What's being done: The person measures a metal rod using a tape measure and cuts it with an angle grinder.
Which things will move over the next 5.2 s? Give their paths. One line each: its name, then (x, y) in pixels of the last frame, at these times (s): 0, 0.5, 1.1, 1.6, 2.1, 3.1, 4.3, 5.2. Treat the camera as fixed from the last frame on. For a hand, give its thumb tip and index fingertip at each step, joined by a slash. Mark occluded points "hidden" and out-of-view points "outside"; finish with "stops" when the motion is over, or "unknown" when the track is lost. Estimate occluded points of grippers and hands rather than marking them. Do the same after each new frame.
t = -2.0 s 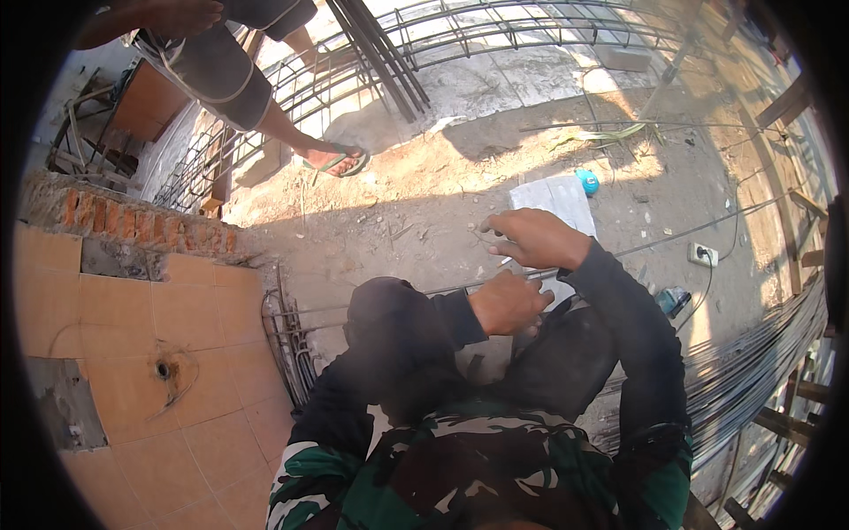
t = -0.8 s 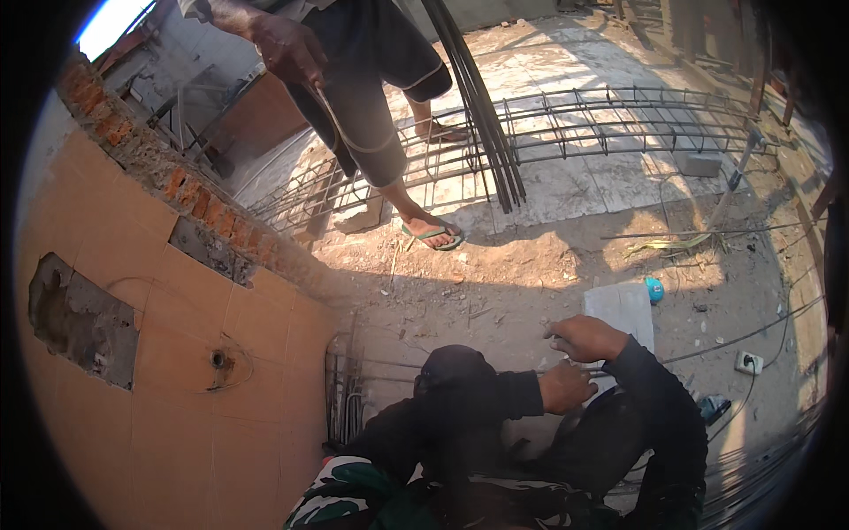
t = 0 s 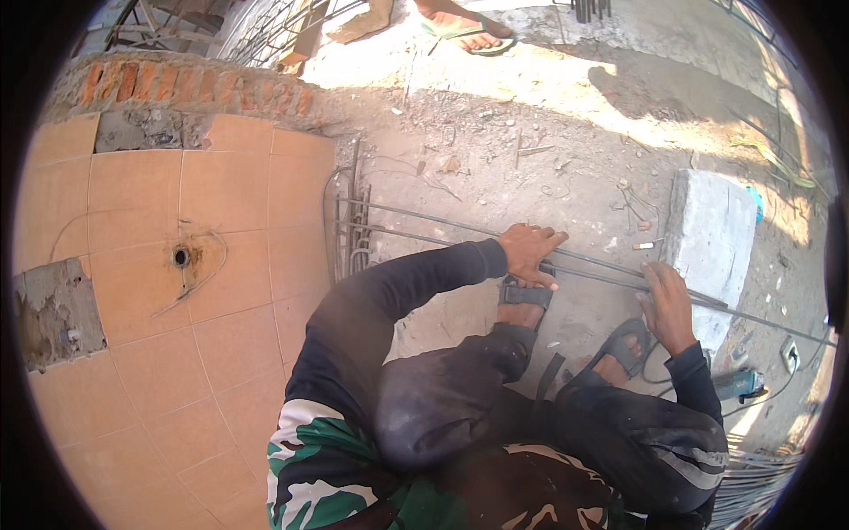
short steel rod: (564, 253) (555, 269) (530, 264) (536, 238) (527, 241) (553, 253) (574, 251) (525, 240)
long steel rod: (584, 274) (578, 275) (575, 268) (579, 247) (567, 249) (583, 259) (596, 258) (570, 249)
left hand: (553, 286)/(558, 237) (549, 286)/(543, 269) (537, 265)/(525, 266) (542, 241)/(528, 242) (528, 245)/(515, 243) (497, 244)/(492, 249) (539, 248)/(531, 248) (536, 245)/(516, 246)
right hand: (648, 297)/(651, 269) (638, 286)/(639, 276) (646, 282)/(650, 281) (651, 259)/(658, 259) (637, 260)/(641, 258) (626, 278)/(627, 269) (624, 265)/(631, 257) (639, 263)/(654, 263)

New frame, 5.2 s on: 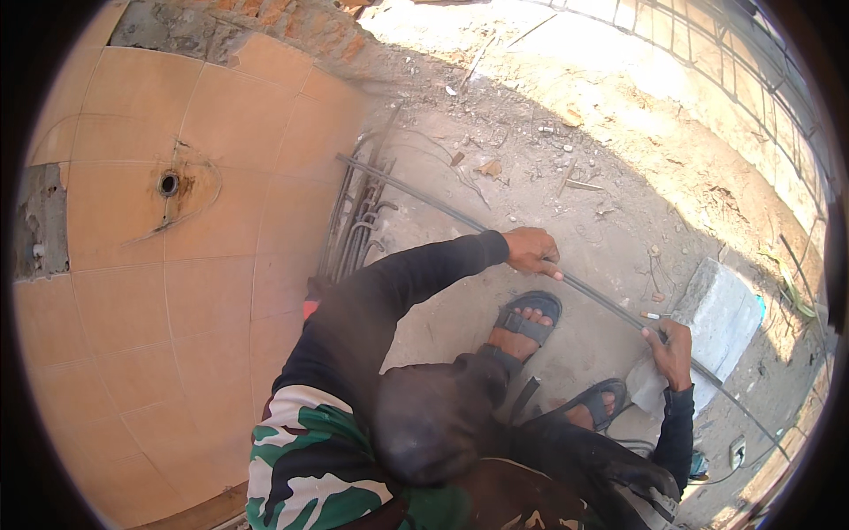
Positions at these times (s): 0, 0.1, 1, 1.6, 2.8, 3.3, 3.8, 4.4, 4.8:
short steel rod: (564, 277) (567, 273) (556, 298) (552, 295) (552, 285) (551, 284) (589, 303) (592, 294) (569, 284)
long steel rod: (588, 291) (591, 288) (582, 314) (582, 319) (581, 304) (580, 304) (607, 317) (633, 327) (633, 328)
teal angle grinder: (698, 465) (698, 465) (698, 465) (698, 465) (698, 465) (698, 465) (698, 465) (684, 465) (683, 477)
left hand: (560, 278)/(536, 268) (563, 273)/(543, 262) (546, 294)/(529, 289) (543, 290)/(532, 289) (552, 286)/(535, 279) (546, 281)/(530, 275) (603, 316)/(590, 309) (607, 319)/(593, 309) (626, 334)/(643, 320)
right hand: (646, 332)/(659, 337) (648, 330)/(659, 334) (633, 347)/(641, 345) (640, 350)/(647, 350) (641, 347)/(646, 337) (635, 346)/(642, 337) (625, 343)/(638, 340) (674, 459)/(662, 482) (675, 457)/(672, 466)

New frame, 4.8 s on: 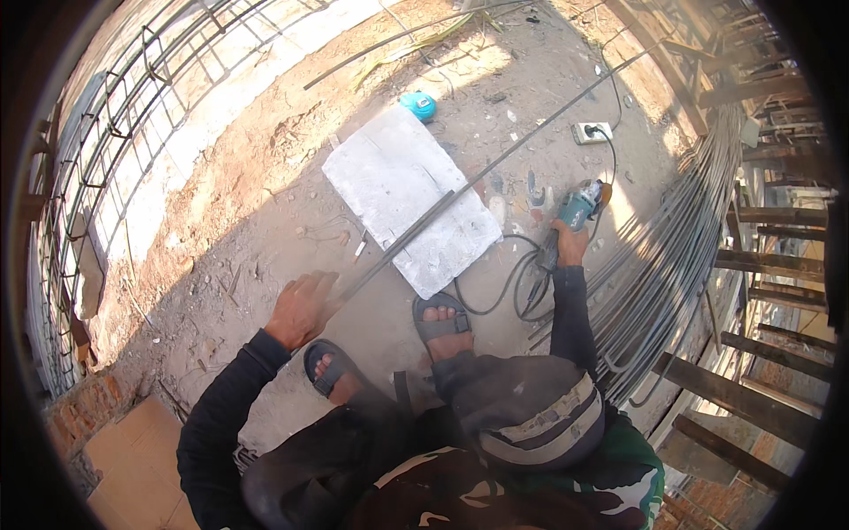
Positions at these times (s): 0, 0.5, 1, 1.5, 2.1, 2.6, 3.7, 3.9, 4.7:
short steel rod: (348, 293) (348, 293) (348, 293) (348, 293) (348, 293) (348, 293) (305, 338) stops
long steel rod: (378, 268) (378, 268) (378, 268) (378, 268) (378, 268) (378, 268) (342, 304) stops
teal angle grinder: (577, 212) (590, 206) (594, 228) (590, 239) (570, 229) (549, 194) (500, 175) (498, 175) (533, 190)
left hand: (339, 305)/(334, 281) (554, 290)/(548, 254) (563, 306)/(549, 259) (559, 311)/(548, 261) (549, 299)/(531, 263) (487, 249)/(469, 240) (386, 255)/(374, 263) (387, 254)/(375, 263) (384, 253)/(377, 256)
right hand: (552, 218)/(567, 218) (589, 236)/(570, 195) (628, 235)/(592, 216) (621, 241)/(585, 229) (582, 217)/(570, 222) (538, 207)/(541, 196) (500, 198)/(496, 164) (500, 198)/(496, 163) (540, 219)/(537, 186)

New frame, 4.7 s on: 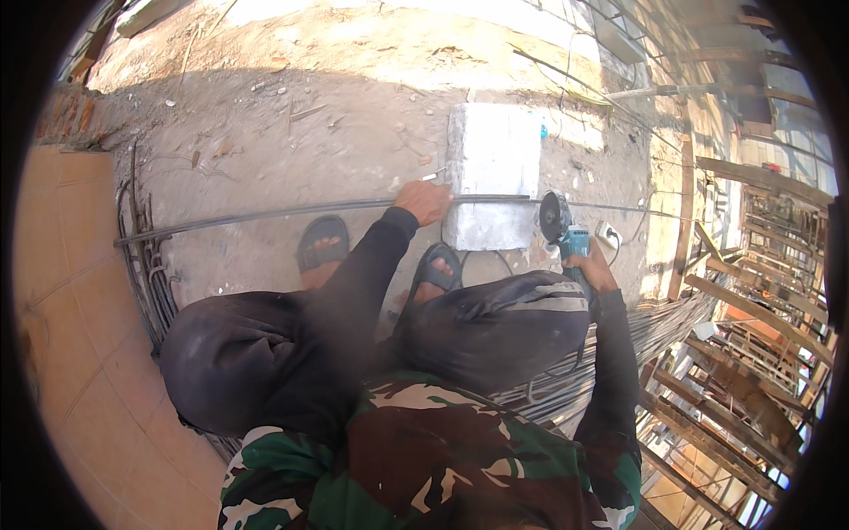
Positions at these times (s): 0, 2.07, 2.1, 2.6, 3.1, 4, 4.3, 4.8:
short steel rod: (325, 204) (324, 171) stops
teal angle grinder: (570, 240) (560, 219) (561, 219) (561, 231) (560, 228) (561, 222) (561, 227) (561, 219)
right hand: (567, 259)/(574, 239) (553, 238)/(558, 219) (553, 239)/(559, 220) (553, 251)/(563, 232) (553, 248)/(558, 232) (555, 243)/(558, 226) (555, 248)/(558, 229) (555, 238)/(556, 222)

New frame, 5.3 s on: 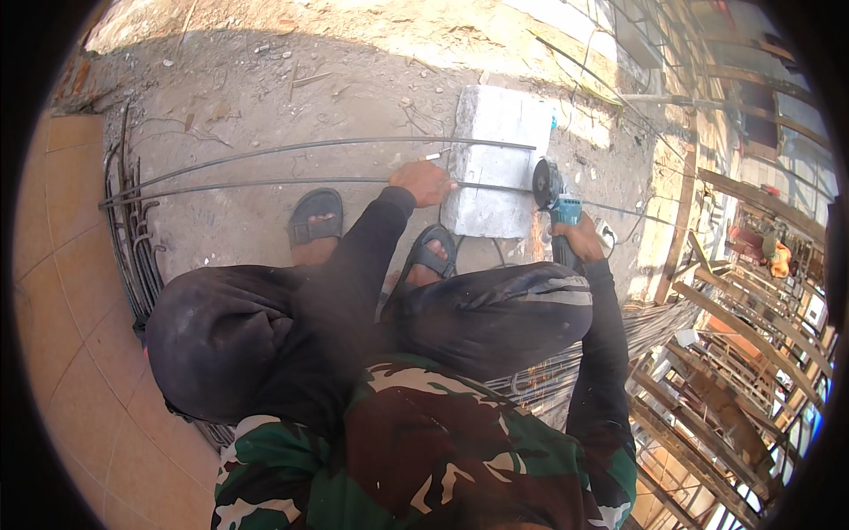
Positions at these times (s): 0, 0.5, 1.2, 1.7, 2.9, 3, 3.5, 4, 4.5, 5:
long steel rod: (358, 180) (360, 179) (356, 179) (357, 179) (358, 179) (358, 178) (359, 179) (360, 178) (452, 182) (439, 180)
teal angle grinder: (564, 211) (565, 220) (563, 211) (565, 211) (563, 210) (562, 210) (564, 217) (574, 238) (581, 278) (544, 253)
left hand: (454, 186)/(439, 184) (454, 186)/(440, 183) (455, 186)/(442, 182) (454, 187)/(442, 183) (455, 186)/(441, 182) (454, 186)/(441, 181) (455, 185)/(440, 182) (454, 186)/(439, 183) (446, 183)/(428, 183) (435, 180)/(414, 179)
right hand: (555, 230)/(559, 217) (556, 240)/(559, 223) (556, 232)/(559, 218) (556, 230)/(560, 219) (555, 232)/(559, 221) (555, 230)/(558, 220) (556, 237)/(558, 224) (565, 253)/(565, 247) (584, 282)/(569, 270) (555, 252)/(540, 242)

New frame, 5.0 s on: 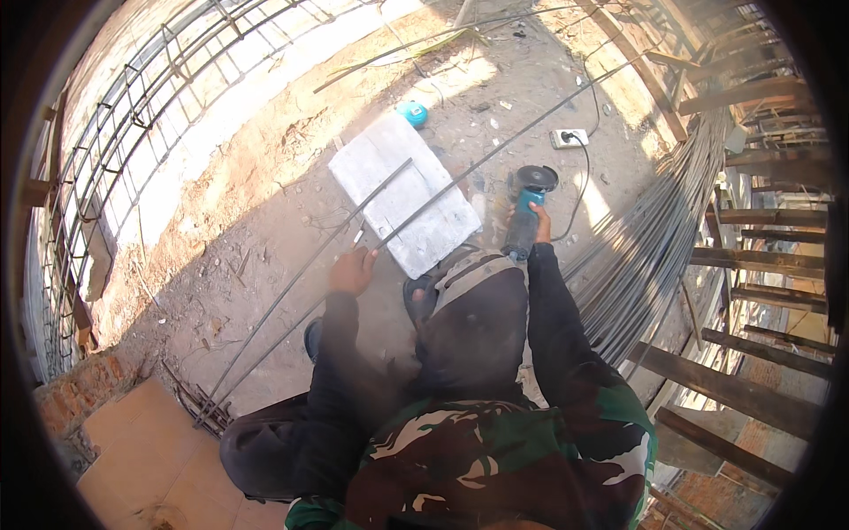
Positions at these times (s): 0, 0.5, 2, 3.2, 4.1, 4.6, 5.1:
short steel rod: (308, 265) (308, 265) (308, 265) (308, 265) (289, 311) (260, 319) (299, 292)
long steel rod: (379, 246) (371, 253) (286, 274) (291, 284) (278, 316) (251, 324) (289, 295)
teal angle grinder: (528, 209) (521, 215) (522, 215) (494, 243) hidden hidden hidden
left hand: (374, 251)/(364, 262) (373, 254)/(357, 272) (377, 218)/(350, 228) (355, 244)/(349, 237) (315, 272)/(312, 272) (305, 270)/(301, 266) (280, 301)/(278, 308)
right hand: (531, 202)/(515, 204) (525, 207)/(513, 210) (504, 219)/(522, 234) (575, 205)/(580, 187) (333, 253)/(340, 235) (343, 224)/(343, 216) (343, 231)/(354, 222)

